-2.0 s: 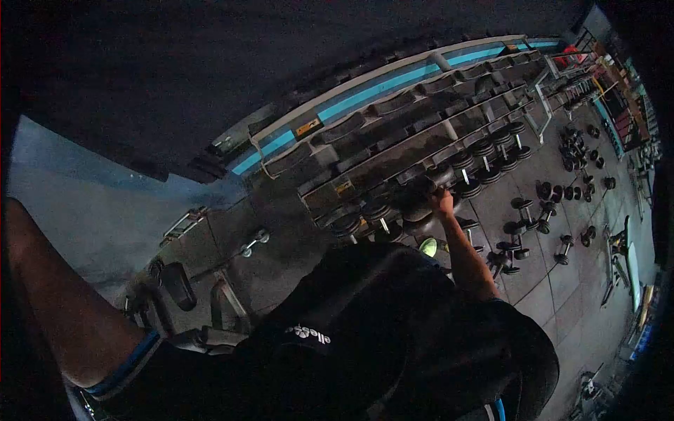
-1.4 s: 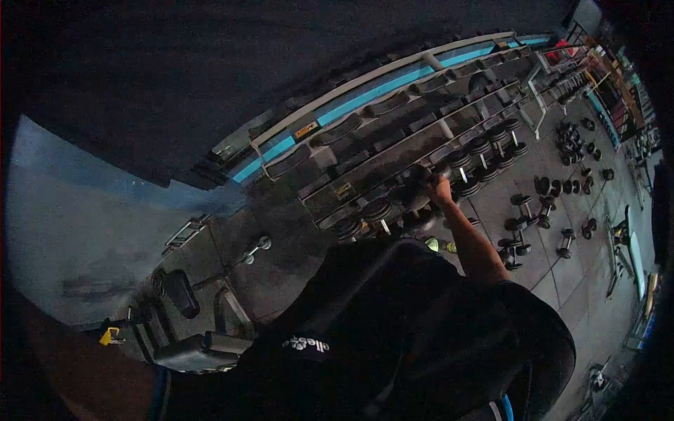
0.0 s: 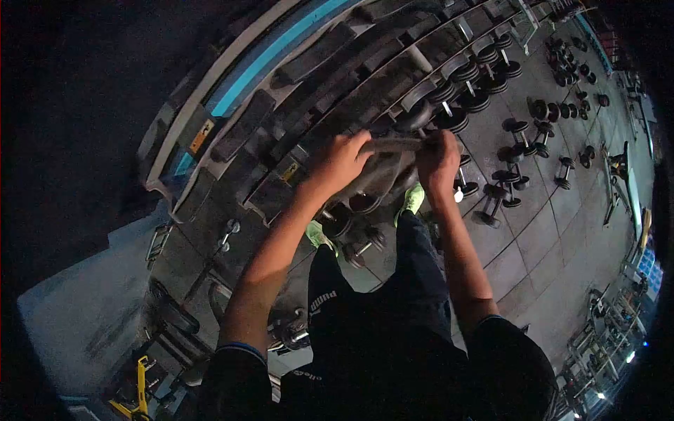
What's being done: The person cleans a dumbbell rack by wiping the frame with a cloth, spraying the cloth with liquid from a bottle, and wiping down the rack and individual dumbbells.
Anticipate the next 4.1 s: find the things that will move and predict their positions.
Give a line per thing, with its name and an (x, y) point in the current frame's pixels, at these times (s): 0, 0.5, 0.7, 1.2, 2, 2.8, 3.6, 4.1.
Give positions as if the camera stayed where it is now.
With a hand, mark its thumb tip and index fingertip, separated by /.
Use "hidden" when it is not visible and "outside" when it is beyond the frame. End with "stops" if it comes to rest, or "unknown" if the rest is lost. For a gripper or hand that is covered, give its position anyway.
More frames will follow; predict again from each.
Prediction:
grey-brown cloth: (390, 163) (374, 100) (359, 100) (360, 99) (362, 103) (362, 103) (376, 93) (407, 171)
left hand: (369, 150)/(367, 139) (299, 104)/(291, 71) (277, 109)/(258, 70) (282, 108)/(255, 74) stops
right hand: (420, 144)/(429, 141) (332, 114)/(332, 94) (328, 123)/(325, 104) (329, 123)/(330, 103) (312, 114)/(328, 97) (356, 111)/(348, 104) (389, 107)/(386, 96) (389, 167)/(388, 168)

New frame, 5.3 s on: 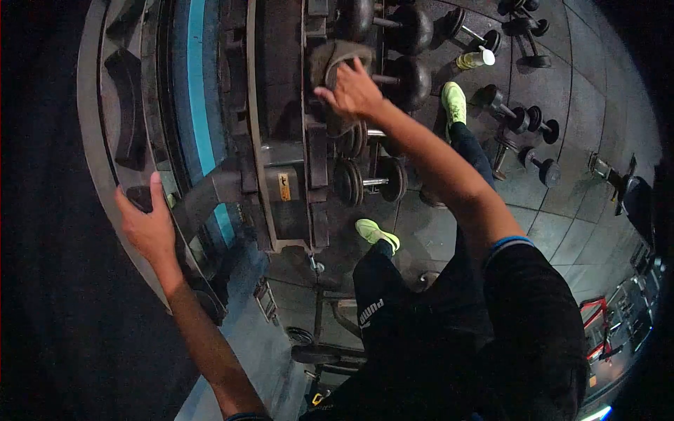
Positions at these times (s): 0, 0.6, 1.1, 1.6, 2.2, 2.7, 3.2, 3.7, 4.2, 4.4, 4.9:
grey-brown cloth: (337, 74) (348, 102) (343, 99) (342, 95) (347, 107) (331, 123) (331, 103) (345, 107) (340, 110) (333, 117) (367, 156)
left hand: (155, 174)/(120, 186) (153, 175)/(122, 187) (152, 175)/(119, 188) (151, 177)/(118, 190) (150, 175)/(121, 183) (147, 179)/(106, 185) (151, 172)/(121, 181) (151, 174)/(119, 187) stops
right hand: (320, 100)/(328, 80) (354, 145)/(351, 130) (356, 140)/(347, 130) (342, 132)/(328, 117) (350, 130)/(343, 114) (341, 132)/(330, 119) (343, 116)/(327, 108) (351, 134)/(333, 121) (309, 133)/(313, 116) (302, 168)/(303, 147) (400, 153)/(379, 161)

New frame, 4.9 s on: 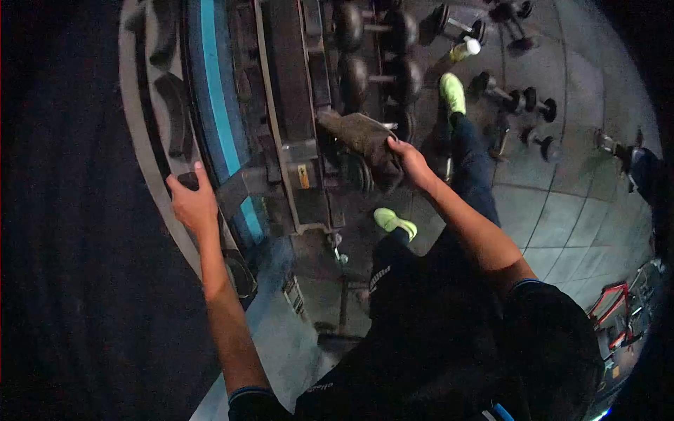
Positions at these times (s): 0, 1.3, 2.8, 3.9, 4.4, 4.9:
grey-brown cloth: (363, 142) (390, 181) (281, 74) (381, 127) (417, 138) (406, 164)
left hand: (198, 164)/(171, 175) (408, 244)/(414, 218) (181, 155)/(147, 138) (193, 154)/(144, 149) (420, 169)/(410, 166) (426, 178)/(400, 163)
right hand: (389, 137)/(374, 145) (376, 154)/(363, 137) (256, 110)/(247, 94) (375, 140)/(377, 143) (463, 60)/(472, 53) (467, 53)/(475, 45)

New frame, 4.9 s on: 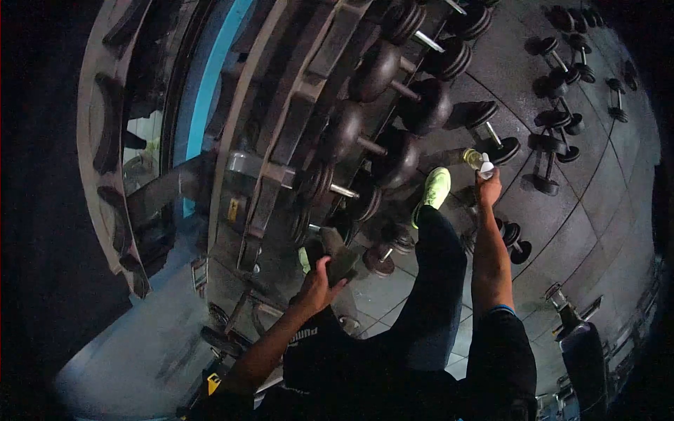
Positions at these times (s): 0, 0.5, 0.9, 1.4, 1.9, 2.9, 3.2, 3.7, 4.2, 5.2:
grey-brown cloth: (333, 258) (363, 283) (353, 297) (312, 295) (312, 297) (318, 271) (311, 268) (332, 249) (267, 306) (306, 242)
spray bottle with white top and yellow liquid: (478, 162) (396, 274) (330, 271) (321, 207) (324, 205) (485, 193) (478, 172) (470, 168) stops
left hand: (344, 282)/(327, 254) (381, 294)/(356, 245) (354, 283)/(339, 258) (311, 302)/(300, 291) (315, 305)/(307, 294) (332, 294)/(317, 278) (326, 287)/(304, 266) (317, 277)/(315, 271) (245, 345)/(248, 328) (259, 247)/(237, 227)
right hand: (478, 171)/(492, 169) (381, 299)/(420, 279) (304, 288)/(312, 266) (308, 218)/(313, 201) (314, 213)/(314, 192) (484, 187)/(502, 179) (481, 181)/(497, 171) (443, 197)/(452, 185) (294, 313)/(292, 286) (282, 260)/(293, 237)

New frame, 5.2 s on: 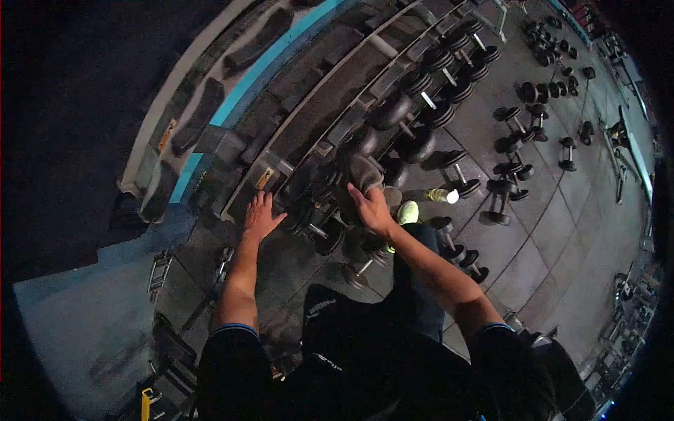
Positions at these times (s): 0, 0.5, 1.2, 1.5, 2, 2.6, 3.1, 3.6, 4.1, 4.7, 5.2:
grey-brown cloth: (366, 179) (329, 165) (348, 174) (331, 162) (337, 155) (335, 153) (342, 162) (351, 139) (362, 134) (352, 138) (306, 122)
right hand: (349, 187)/(351, 180) (308, 199)/(302, 181) (343, 177)/(345, 164) (324, 173)/(323, 157) (333, 172)/(325, 159) (331, 166)/(325, 151) (349, 175)/(347, 166) (339, 157)/(337, 143) (354, 139)/(355, 128) (354, 152)/(353, 141) (270, 134)/(273, 120)

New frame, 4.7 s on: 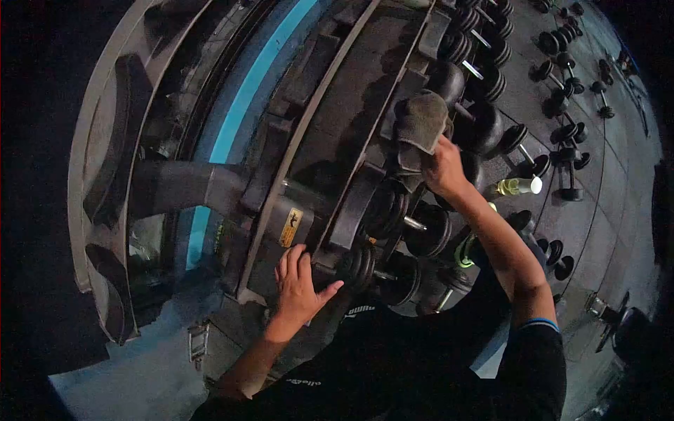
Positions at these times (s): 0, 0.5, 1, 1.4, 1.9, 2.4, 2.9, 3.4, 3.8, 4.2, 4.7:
grey-brown cloth: (417, 128) (337, 110) (314, 152) (363, 94) (361, 114) (407, 197) (464, 184) (447, 186) stops
spray bottle with white top and yellow liquid: (518, 186) (518, 186) (518, 186) (518, 186) (518, 186) (518, 186) (523, 187) (542, 173) (490, 148) (475, 140) (476, 135)
left hand: (341, 284)/(307, 253) (339, 284)/(306, 255) (340, 286)/(309, 255) (340, 290)/(307, 255) (341, 287)/(307, 251) (425, 251)/(424, 220) (454, 218)/(472, 197) (453, 224)/(471, 202) stops
right hand: (426, 150)/(420, 133) (277, 150)/(278, 125) (298, 195)/(284, 182) (325, 45)/(316, 30) (323, 129)/(310, 110) (509, 216)/(500, 197) (522, 182)/(536, 180) (550, 158)/(549, 135) (490, 131)/(486, 109) (470, 115)/(467, 100) (471, 103)/(478, 89)

